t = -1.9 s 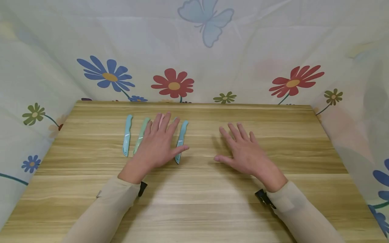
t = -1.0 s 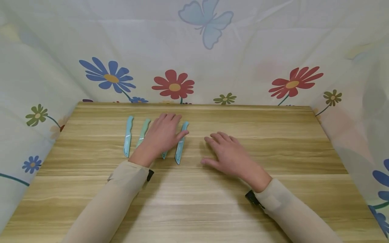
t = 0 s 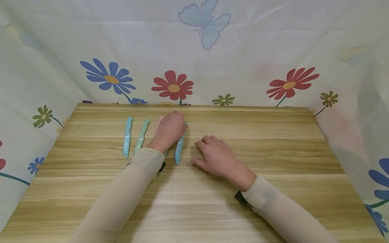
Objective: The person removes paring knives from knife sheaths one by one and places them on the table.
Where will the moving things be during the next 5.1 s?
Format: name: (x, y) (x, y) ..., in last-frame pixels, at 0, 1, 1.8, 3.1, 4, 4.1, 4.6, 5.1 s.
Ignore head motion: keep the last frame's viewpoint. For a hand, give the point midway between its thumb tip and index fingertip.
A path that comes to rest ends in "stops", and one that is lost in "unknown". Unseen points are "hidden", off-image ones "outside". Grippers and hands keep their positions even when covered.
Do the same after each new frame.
light blue paring knife: (181, 140) (184, 139) (186, 140) (192, 125) (196, 122) (196, 122) (197, 126) (197, 128)
light blue knife sheath: (178, 154) (185, 152) (191, 153) (203, 138) (212, 132) (212, 132) stops
left hand: (182, 126) (178, 125) (178, 126) (179, 112) (179, 111) (179, 112) (178, 118) (177, 123)
right hand: (191, 152) (188, 156) (191, 162) (205, 146) (215, 138) (216, 137) (219, 134) (219, 133)

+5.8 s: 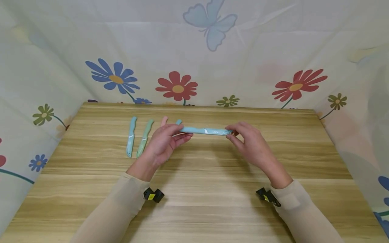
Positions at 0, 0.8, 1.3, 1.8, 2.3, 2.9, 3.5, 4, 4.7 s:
light blue paring knife: (199, 131) (198, 131) (198, 132) (197, 132) (197, 133) (198, 134) (198, 135) (199, 136) (202, 141)
light blue knife sheath: (218, 132) (217, 133) (217, 134) (217, 134) (216, 135) (215, 135) (215, 135) (214, 136) (218, 141)
left hand: (172, 120) (179, 123) (181, 123) (183, 123) (190, 129) (193, 134) (192, 136) (192, 137) (195, 142)
right hand: (221, 134) (221, 135) (221, 136) (221, 136) (220, 137) (219, 137) (219, 137) (219, 138) (214, 138)

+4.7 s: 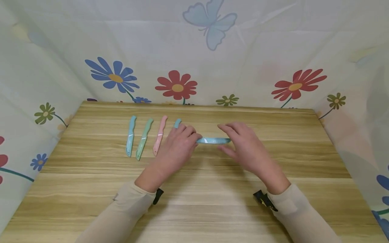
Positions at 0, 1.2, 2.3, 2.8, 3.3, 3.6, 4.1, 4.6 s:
right hand: (214, 137) (210, 147) (210, 146) (210, 146) stops

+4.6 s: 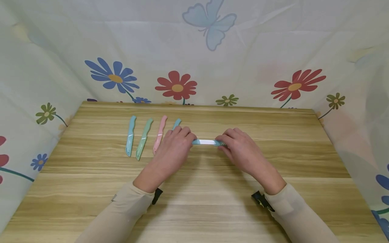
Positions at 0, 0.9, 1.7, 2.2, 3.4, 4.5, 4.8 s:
light blue paring knife: (198, 142) (195, 140) (194, 138) (204, 138) (239, 144) (240, 152) (241, 153)
light blue knife sheath: (219, 143) (221, 142) (227, 139) (241, 139) (254, 145) (251, 153) (251, 154)
left hand: (190, 143) (187, 141) (185, 139) (195, 141) (228, 146) (234, 145) (235, 147)
right hand: (213, 145) (215, 143) (220, 141) (233, 139) (246, 143) (242, 145) (242, 144)

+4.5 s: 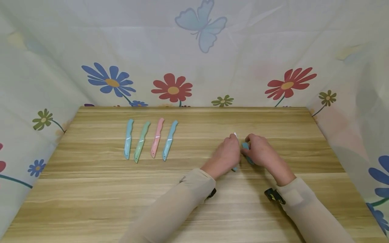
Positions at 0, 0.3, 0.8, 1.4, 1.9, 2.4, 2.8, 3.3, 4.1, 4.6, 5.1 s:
light blue paring knife with sheath: (170, 140) (170, 140) (170, 140) (170, 140) (170, 140) (170, 140) (170, 140) (169, 143) (179, 140) (181, 138) (183, 136)
left hand: (230, 145) (232, 146) (231, 145) (225, 140) (206, 139) (180, 127) (173, 124) stops
right hand: (239, 144) (238, 143) (239, 143) (235, 138) (223, 138) (211, 142) (203, 144) (196, 146) (186, 152) (188, 155) (192, 154)

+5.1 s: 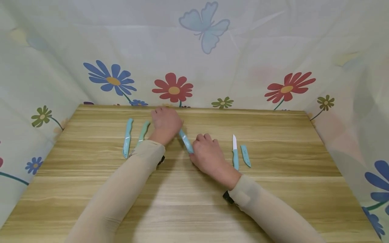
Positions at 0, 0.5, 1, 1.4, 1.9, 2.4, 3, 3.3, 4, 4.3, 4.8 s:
light blue paring knife with sheath: (183, 136) (188, 131) (193, 127) (196, 129) (199, 130) (201, 130) (201, 132) (201, 131) (200, 132) (199, 134) (198, 135)
left hand: (172, 121) (173, 116) (177, 114) (177, 118) (179, 122) (179, 124) (179, 126) (179, 126) (187, 127) (190, 133) (190, 137)
right hand: (191, 154) (196, 148) (204, 142) (209, 141) (213, 136) (215, 133) (215, 135) (215, 134) (215, 135) (214, 136) (212, 137)

